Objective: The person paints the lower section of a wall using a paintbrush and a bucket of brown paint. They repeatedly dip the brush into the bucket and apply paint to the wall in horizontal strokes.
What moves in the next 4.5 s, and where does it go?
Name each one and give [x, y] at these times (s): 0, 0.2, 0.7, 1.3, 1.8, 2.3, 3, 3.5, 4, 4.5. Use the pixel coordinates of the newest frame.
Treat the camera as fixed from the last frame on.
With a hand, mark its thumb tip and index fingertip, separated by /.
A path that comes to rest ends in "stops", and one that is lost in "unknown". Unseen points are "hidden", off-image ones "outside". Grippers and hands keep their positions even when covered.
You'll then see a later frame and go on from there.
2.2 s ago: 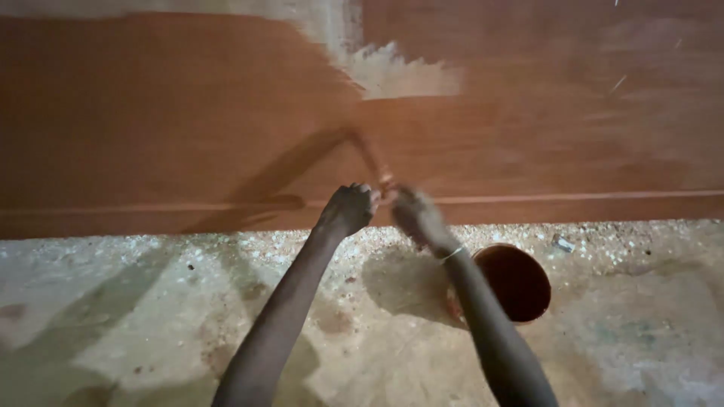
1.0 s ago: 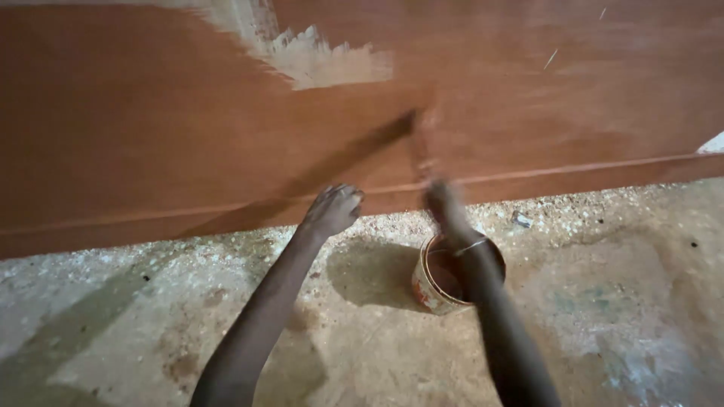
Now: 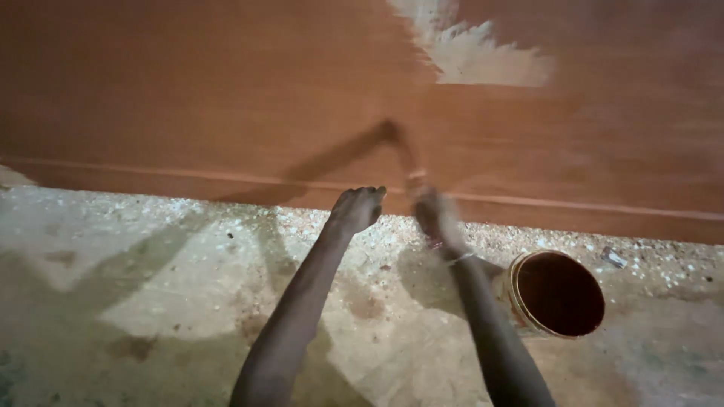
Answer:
paintbrush coated in brown paint: [416, 177] [505, 188] [424, 171] [390, 182] [688, 218] [582, 277] [539, 290] [616, 285] [664, 277] [670, 287]
left hand: [373, 207]/[377, 196] [378, 209]/[382, 193] [375, 213]/[375, 206] [381, 209]/[379, 205] [444, 226]/[451, 211] [451, 279]/[481, 253] [449, 297]/[473, 261] [446, 294]/[484, 257] stops
right hand: [433, 186]/[426, 202] [496, 195]/[482, 199] [435, 191]/[426, 199] [410, 196]/[403, 202] [677, 228]/[658, 228] [602, 295]/[616, 281] [546, 283]/[555, 283] [643, 298]/[640, 282] [719, 296]/[710, 290] [719, 286]/outside

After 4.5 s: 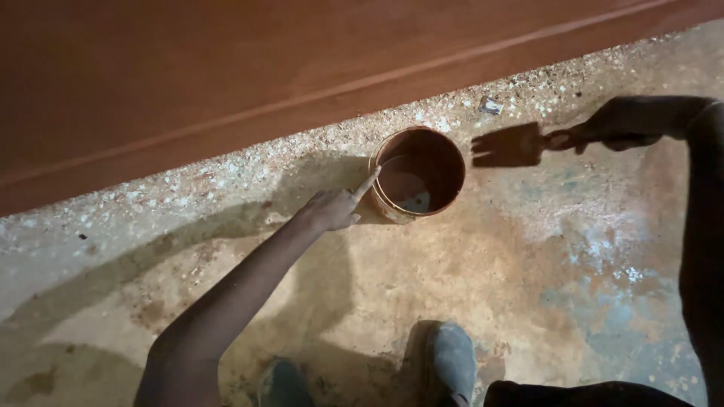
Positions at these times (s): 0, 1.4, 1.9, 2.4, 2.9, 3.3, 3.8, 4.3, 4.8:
paintbrush coated in brown paint: [537, 142] [296, 73] [349, 33] [374, 30] [296, 51] [290, 61] [391, 38] [342, 39] [231, 69]
left hand: [356, 219]/[371, 168] [275, 130]/[273, 127] [273, 134]/[273, 132] [281, 131]/[282, 128] [285, 126]/[284, 129] [282, 125]/[282, 127] [276, 123]/[274, 117] [274, 123]/[274, 124] [275, 116]/[276, 117]
right hand: [572, 128]/[585, 148] [328, 118]/[325, 115] [348, 79]/[352, 84] [363, 81]/[366, 80] [317, 98]/[319, 89] [320, 104]/[323, 97] [377, 80]/[384, 75] [338, 81]/[338, 86] [280, 100]/[278, 105]

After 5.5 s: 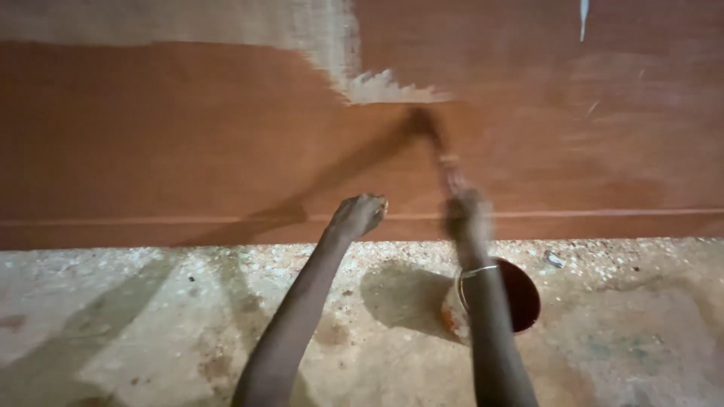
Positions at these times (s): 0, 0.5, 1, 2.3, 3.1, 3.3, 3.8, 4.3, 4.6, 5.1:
paintbrush coated in brown paint: [447, 162] [403, 172] [522, 159] [457, 136] [383, 152] [517, 141] [421, 141] [379, 147] [519, 142] [481, 139]
left hand: [382, 208]/[380, 209] [390, 208]/[387, 209] [384, 208]/[385, 206] [396, 208]/[394, 208] [403, 202]/[403, 195] [407, 202]/[407, 200] [411, 205]/[410, 200] [407, 209]/[404, 204] stops
right hand: [458, 192]/[461, 194] [424, 204]/[423, 196] [504, 182]/[501, 185] [463, 176]/[464, 170] [424, 180]/[419, 170] [499, 166]/[498, 161] [452, 178]/[446, 166] [413, 185]/[412, 170] [498, 171]/[505, 165] [490, 171]/[485, 166]

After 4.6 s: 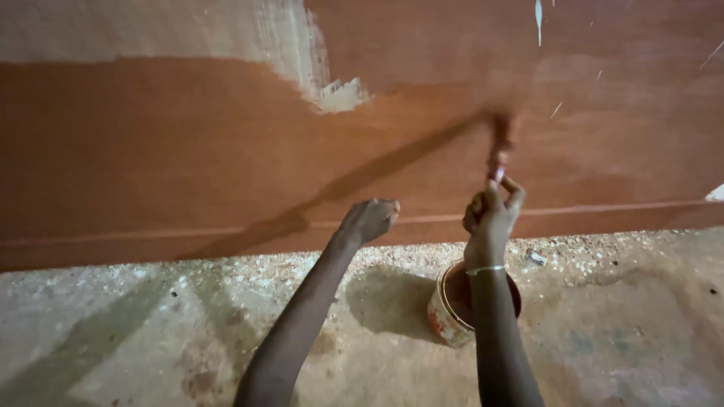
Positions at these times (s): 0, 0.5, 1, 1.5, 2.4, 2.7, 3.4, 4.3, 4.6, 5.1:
paintbrush coated in brown paint: [501, 151] [466, 150] [350, 190] [401, 168] [284, 176] [384, 170] [373, 184] [498, 189] [389, 194] [497, 187]
left hand: [395, 214]/[395, 213] [396, 217]/[395, 215] [394, 224]/[394, 223] [367, 224]/[366, 221] [337, 218]/[339, 218] [330, 222]/[330, 226] [332, 225]/[333, 228] [365, 229]/[364, 228] [392, 231]/[389, 227] [386, 232]/[382, 234]
right hand: [483, 179]/[489, 173] [476, 179]/[471, 174] [390, 216]/[386, 205] [402, 197]/[409, 190] [310, 208]/[309, 193] [378, 203]/[383, 194] [373, 216]/[378, 207] [488, 210]/[494, 209] [409, 230]/[412, 218] [485, 210]/[489, 209]

